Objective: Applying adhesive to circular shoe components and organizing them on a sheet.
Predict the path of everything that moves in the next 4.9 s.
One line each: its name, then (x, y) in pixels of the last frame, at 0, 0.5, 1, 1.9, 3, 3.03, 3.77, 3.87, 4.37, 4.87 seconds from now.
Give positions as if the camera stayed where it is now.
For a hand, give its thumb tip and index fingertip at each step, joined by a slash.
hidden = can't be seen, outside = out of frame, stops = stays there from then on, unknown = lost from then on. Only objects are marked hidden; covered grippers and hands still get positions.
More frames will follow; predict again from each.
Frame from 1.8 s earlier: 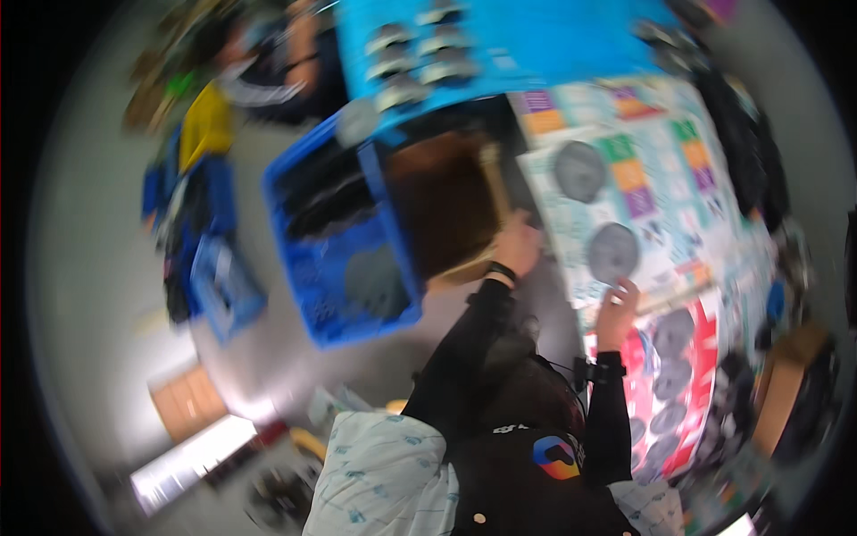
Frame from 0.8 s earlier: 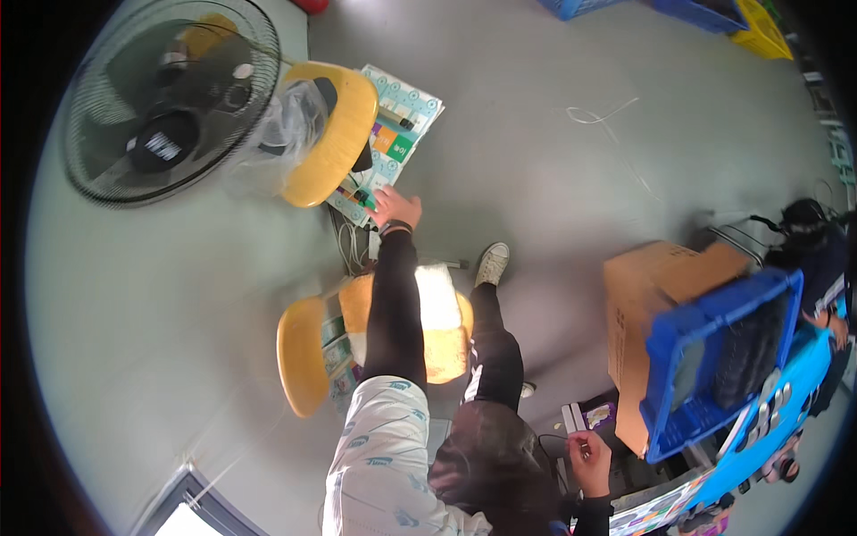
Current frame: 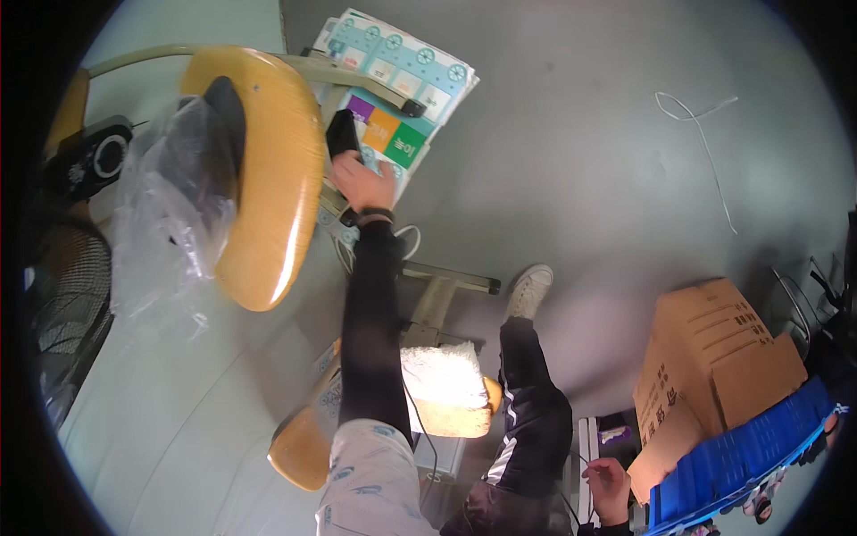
left hand: (384, 163)/(361, 153) (522, 327)/(517, 309) (534, 354)/(531, 341) (534, 380)/(532, 369) (458, 358)/(451, 349) (455, 362)/(449, 353) (458, 369)/(458, 363) (457, 371)/(456, 366) (448, 355)/(450, 344) (537, 386)/(529, 388)
right hand: (592, 473)/(592, 469) (597, 491)/(598, 488) (598, 503)/(598, 500) outside outside outside (650, 515)/(644, 482) (651, 509)/(647, 474) outside/(683, 526) unknown

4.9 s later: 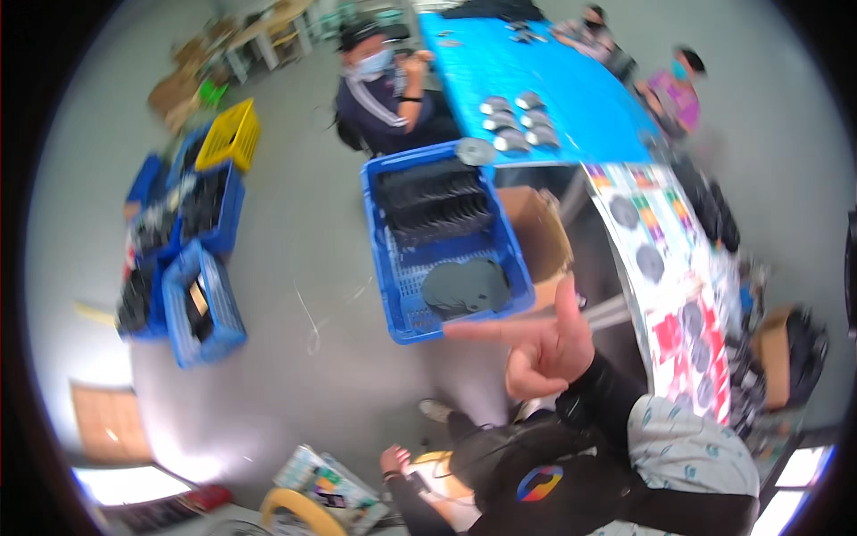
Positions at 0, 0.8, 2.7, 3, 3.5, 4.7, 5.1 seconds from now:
left hand: (396, 441)/(402, 443) (589, 325)/(585, 329) (582, 321)/(577, 334) (582, 329)/(578, 336) (581, 332)/(576, 329) (689, 388)/(685, 382) (721, 365)/(726, 356)
right hand: (577, 293)/(463, 325) (811, 360)/(805, 274) (678, 350)/(674, 358) (702, 359)/(694, 381) (663, 363)/(659, 368) (672, 461)/(669, 462) (676, 461)/(675, 463)

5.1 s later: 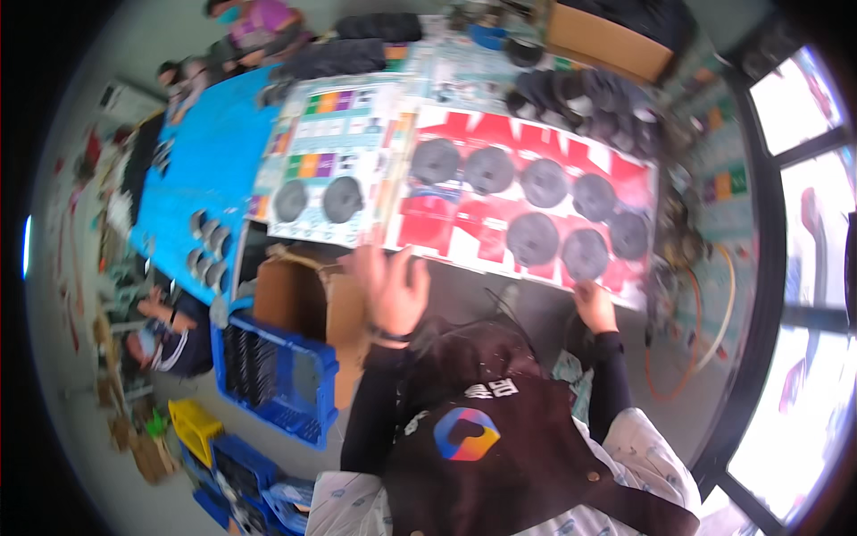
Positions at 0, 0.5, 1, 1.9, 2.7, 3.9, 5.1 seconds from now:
dark gray round shoe component: (533, 239) (533, 239) (533, 239) (533, 239) (532, 250) (349, 178) (310, 149)
dark gray round shoe component: (585, 255) (585, 255) (585, 255) (585, 255) (587, 260) (479, 194) (364, 150)
left hand: (420, 263)/(412, 250) (486, 241)/(485, 232) (513, 238)/(515, 220) (501, 242)/(497, 239) (508, 273)/(505, 276) (337, 178)/(335, 177) (304, 177)/(303, 173)
right hand: (579, 291)/(582, 290) (611, 293)/(611, 294) (619, 283)/(619, 283) (596, 246)/(600, 239) (599, 245)/(600, 243) (485, 176)/(487, 173) (372, 154)/(374, 136)

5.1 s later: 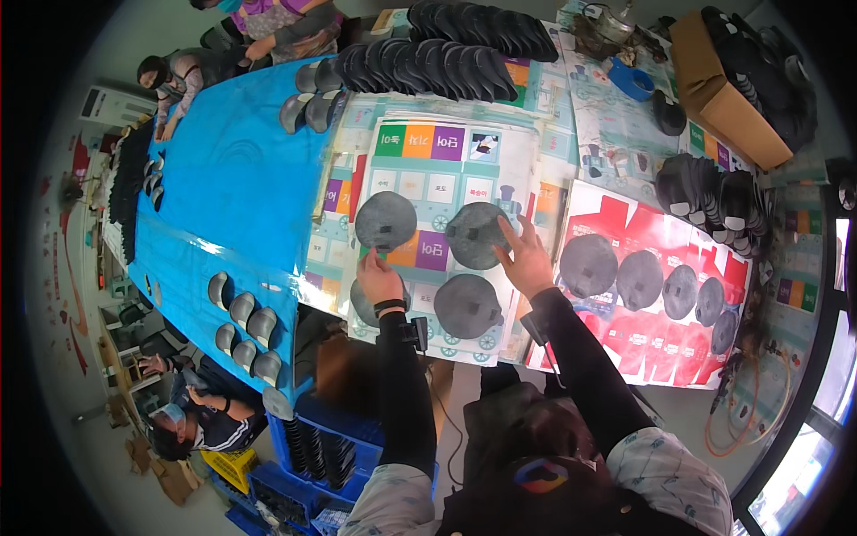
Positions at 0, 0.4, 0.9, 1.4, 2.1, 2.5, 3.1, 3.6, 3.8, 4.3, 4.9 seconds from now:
left hand: (376, 258)/(372, 250) (372, 266)/(356, 254) (378, 264)/(365, 254) (324, 294)/(318, 288) (543, 277)/(539, 265) (550, 301)/(544, 291) (547, 296)/(543, 294) (551, 290)/(544, 291) (549, 291)/(543, 292) (549, 288)/(543, 292) (561, 307)/(546, 289)
right hand: (498, 248)/(501, 221) (483, 259)/(477, 247) (415, 255)/(406, 242) (403, 247)/(402, 239) (631, 302)/(631, 298) (662, 275)/(664, 264) (662, 265)/(660, 262) (651, 256)/(651, 254) (646, 255)/(645, 252) (643, 253)/(642, 252) (662, 271)/(663, 264)

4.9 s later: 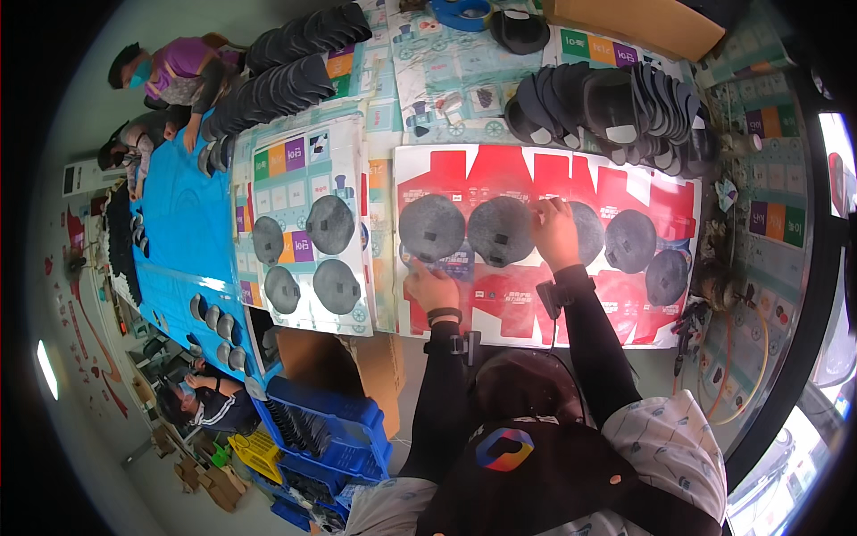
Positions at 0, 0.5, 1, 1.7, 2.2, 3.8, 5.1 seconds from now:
dark gray round shoe component: (431, 226) (431, 226) (433, 226) (434, 225) (429, 221) (266, 177) (266, 177)
dark gray round shoe component: (501, 230) (501, 230) (504, 229) (505, 230) (498, 225) (328, 156) (328, 156)
left hand: (433, 272)/(413, 257) (436, 265)/(421, 252) (417, 252)/(414, 258) (415, 249)/(412, 255) (403, 236)/(406, 236) (327, 224)/(320, 215) (538, 231)/(533, 216)
right hand: (537, 215)/(536, 207) (545, 224)/(544, 218) (516, 270)/(510, 271) (509, 266)/(505, 268) (505, 250)/(501, 258) (452, 239)/(455, 227) (648, 226)/(650, 220)

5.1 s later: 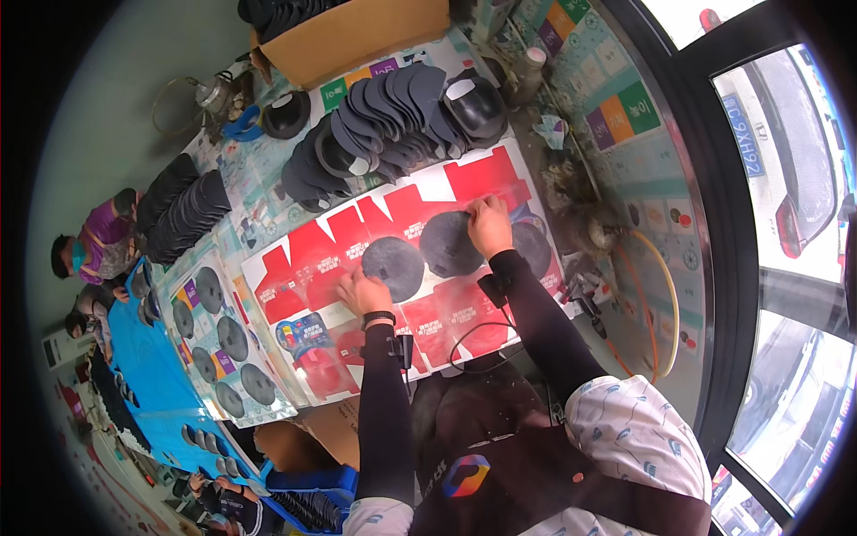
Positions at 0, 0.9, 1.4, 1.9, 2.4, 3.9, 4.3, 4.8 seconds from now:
left hand: (369, 279)/(360, 269) (363, 281)/(356, 267) (366, 286)/(359, 273) (364, 278)/(359, 273) (355, 279)/(355, 280) (390, 298)/(378, 296) stops

